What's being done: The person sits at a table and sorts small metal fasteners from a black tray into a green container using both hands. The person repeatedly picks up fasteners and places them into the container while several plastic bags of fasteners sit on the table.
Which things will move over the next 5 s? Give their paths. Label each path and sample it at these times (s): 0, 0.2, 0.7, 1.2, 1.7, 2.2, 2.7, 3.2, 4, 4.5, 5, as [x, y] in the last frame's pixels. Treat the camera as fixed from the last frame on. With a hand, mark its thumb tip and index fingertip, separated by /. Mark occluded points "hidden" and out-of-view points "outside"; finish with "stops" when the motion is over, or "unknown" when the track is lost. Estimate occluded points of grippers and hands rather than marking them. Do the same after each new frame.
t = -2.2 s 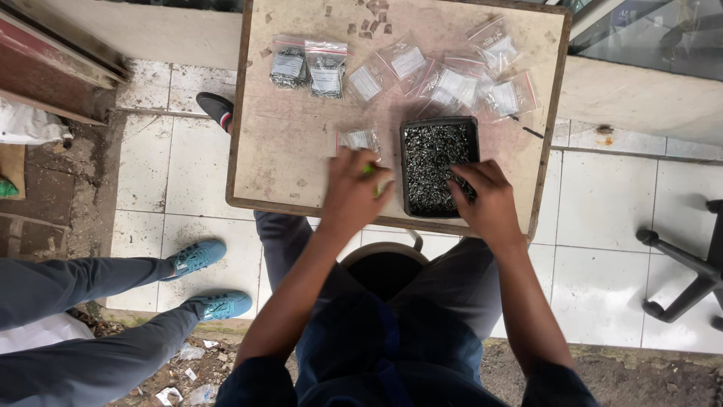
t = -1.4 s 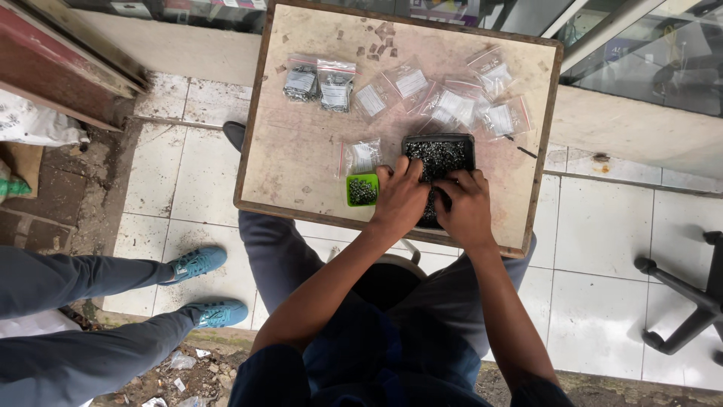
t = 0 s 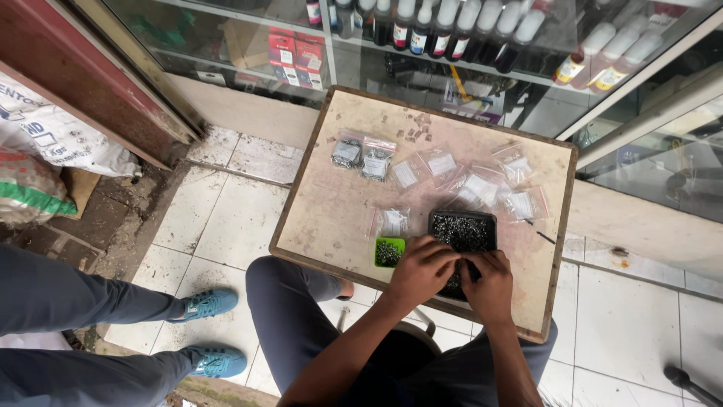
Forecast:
left hand: [455, 257]/[460, 259] [413, 250]/[416, 245] [381, 236]/[381, 232] [437, 261]/[434, 266] [443, 263]/[437, 273] [453, 255]/[447, 257] [388, 240]/[392, 242] [380, 242]/[385, 246] [407, 258]/[410, 249] [440, 268]/[435, 269] [445, 268]/[438, 272]
right hand: [466, 261]/[460, 256] [467, 259]/[465, 257] [411, 252]/[405, 252] [453, 274]/[451, 269] [459, 267]/[459, 263] [469, 260]/[470, 258] [432, 252]/[435, 253] [429, 253]/[432, 253] [446, 274]/[445, 268] [451, 280]/[449, 268] [454, 270]/[452, 265]

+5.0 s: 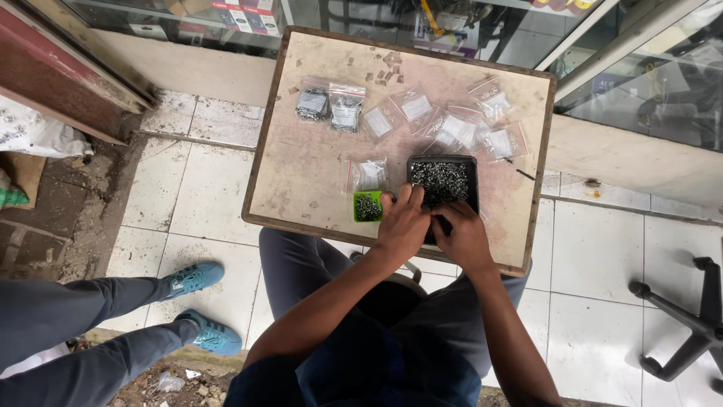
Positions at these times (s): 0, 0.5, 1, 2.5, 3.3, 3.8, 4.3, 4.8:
left hand: [425, 216]/[418, 221] [358, 194]/[355, 198] [370, 201]/[370, 196] [366, 203]/[358, 207] [413, 223]/[416, 222] [368, 200]/[358, 206] [365, 201]/[354, 210] [334, 186]/[338, 188]
right hand: [434, 217]/[431, 213] [438, 211]/[436, 212] [415, 210]/[412, 199] [426, 230]/[423, 229] [432, 229]/[433, 228] [426, 233]/[424, 230] [438, 214]/[437, 208] [392, 211]/[384, 206]

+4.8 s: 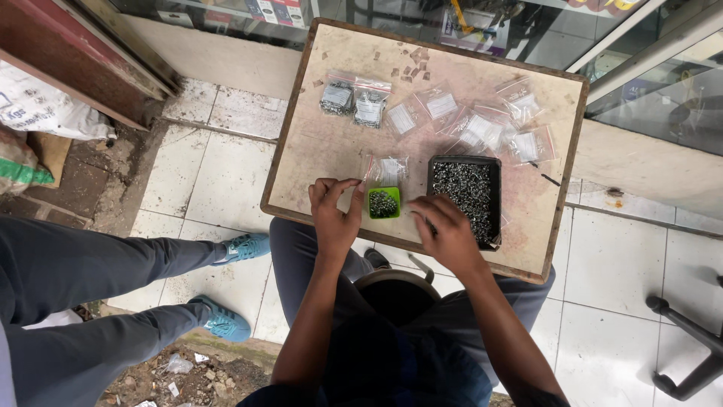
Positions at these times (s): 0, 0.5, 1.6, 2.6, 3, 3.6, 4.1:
left hand: [356, 184]/[359, 185] [438, 223]/[435, 225] [384, 196]/[372, 194] [442, 226]/[437, 229] [403, 200]/[403, 198] [357, 185]/[363, 182] [443, 207]/[443, 207]
right hand: [413, 212]/[405, 206] [452, 231]/[451, 225] [462, 209]/[465, 207] [451, 230]/[451, 223] [453, 226]/[453, 223] [421, 210]/[413, 201] [444, 233]/[442, 225]

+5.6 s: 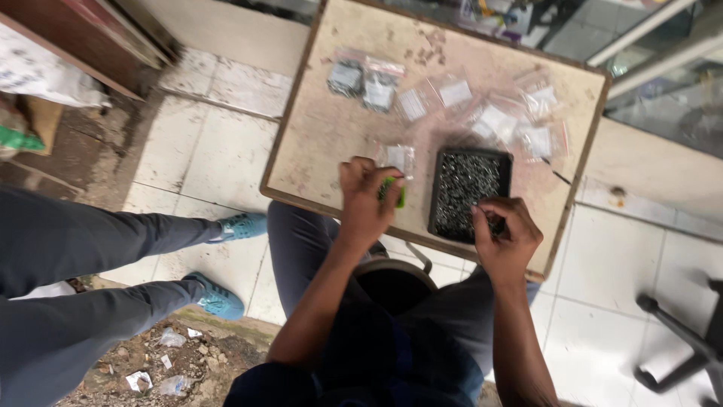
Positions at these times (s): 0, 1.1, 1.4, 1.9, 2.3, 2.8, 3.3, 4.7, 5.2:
left hand: [402, 181]/[400, 177] [454, 184]/[452, 181] [458, 184]/[453, 185] [389, 187]/[382, 190] [419, 184]/[421, 175] [455, 184]/[449, 183] [414, 178]/[404, 176] [448, 192]/[443, 193] [446, 194]/[442, 197]
right hand: [474, 202]/[478, 206] [466, 187]/[467, 183] [470, 181]/[471, 179] [466, 185]/[472, 181] [467, 180]/[472, 163] [467, 189]/[466, 185] [464, 188]/[466, 186] [462, 206]/[460, 206] [462, 206]/[461, 205]

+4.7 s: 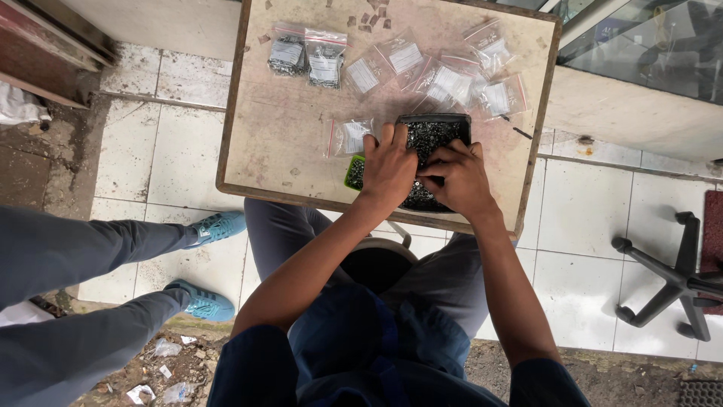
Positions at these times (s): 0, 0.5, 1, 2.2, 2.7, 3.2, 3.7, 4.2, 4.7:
left hand: [409, 163]/[404, 165] [408, 165]/[404, 168] [421, 159]/[416, 159] [407, 193]/[404, 181] [406, 178]/[401, 175] [407, 170]/[401, 173] [409, 175]/[404, 181] [408, 174]/[404, 170] [355, 174]/[350, 170]

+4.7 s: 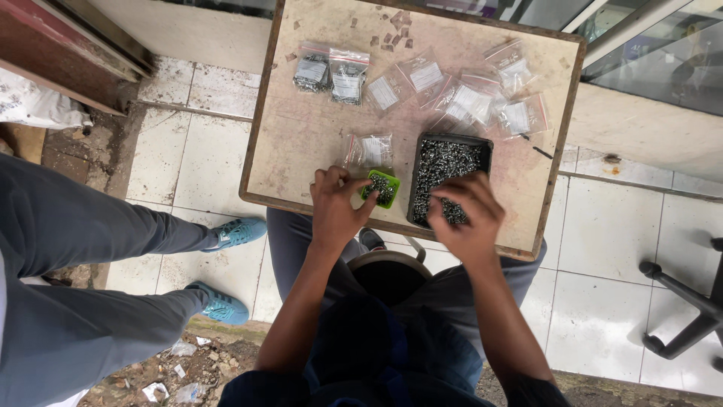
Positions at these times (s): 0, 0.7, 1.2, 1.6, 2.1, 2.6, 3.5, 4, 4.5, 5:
small metal fastener: hidden hidden hidden [438, 162] [386, 164] hidden hidden hidden hidden hidden
left hand: [373, 189]/[368, 185] [429, 162]/[421, 170] [433, 160]/[426, 162] [440, 165]/[431, 166] [388, 166]/[389, 162] [440, 178]/[433, 175] [388, 166]/[387, 157] [421, 177]/[417, 184] [424, 179]/[420, 186] [377, 185]/[374, 184]
right hand: [433, 197]/[430, 194] [445, 181]/[443, 175] [453, 173]/[449, 171] [457, 174]/[455, 171] [452, 177]/[454, 174] [462, 177]/[459, 174] [439, 186]/[441, 166] [442, 188]/[444, 184] [453, 187]/[454, 187] [461, 183]/[458, 178]

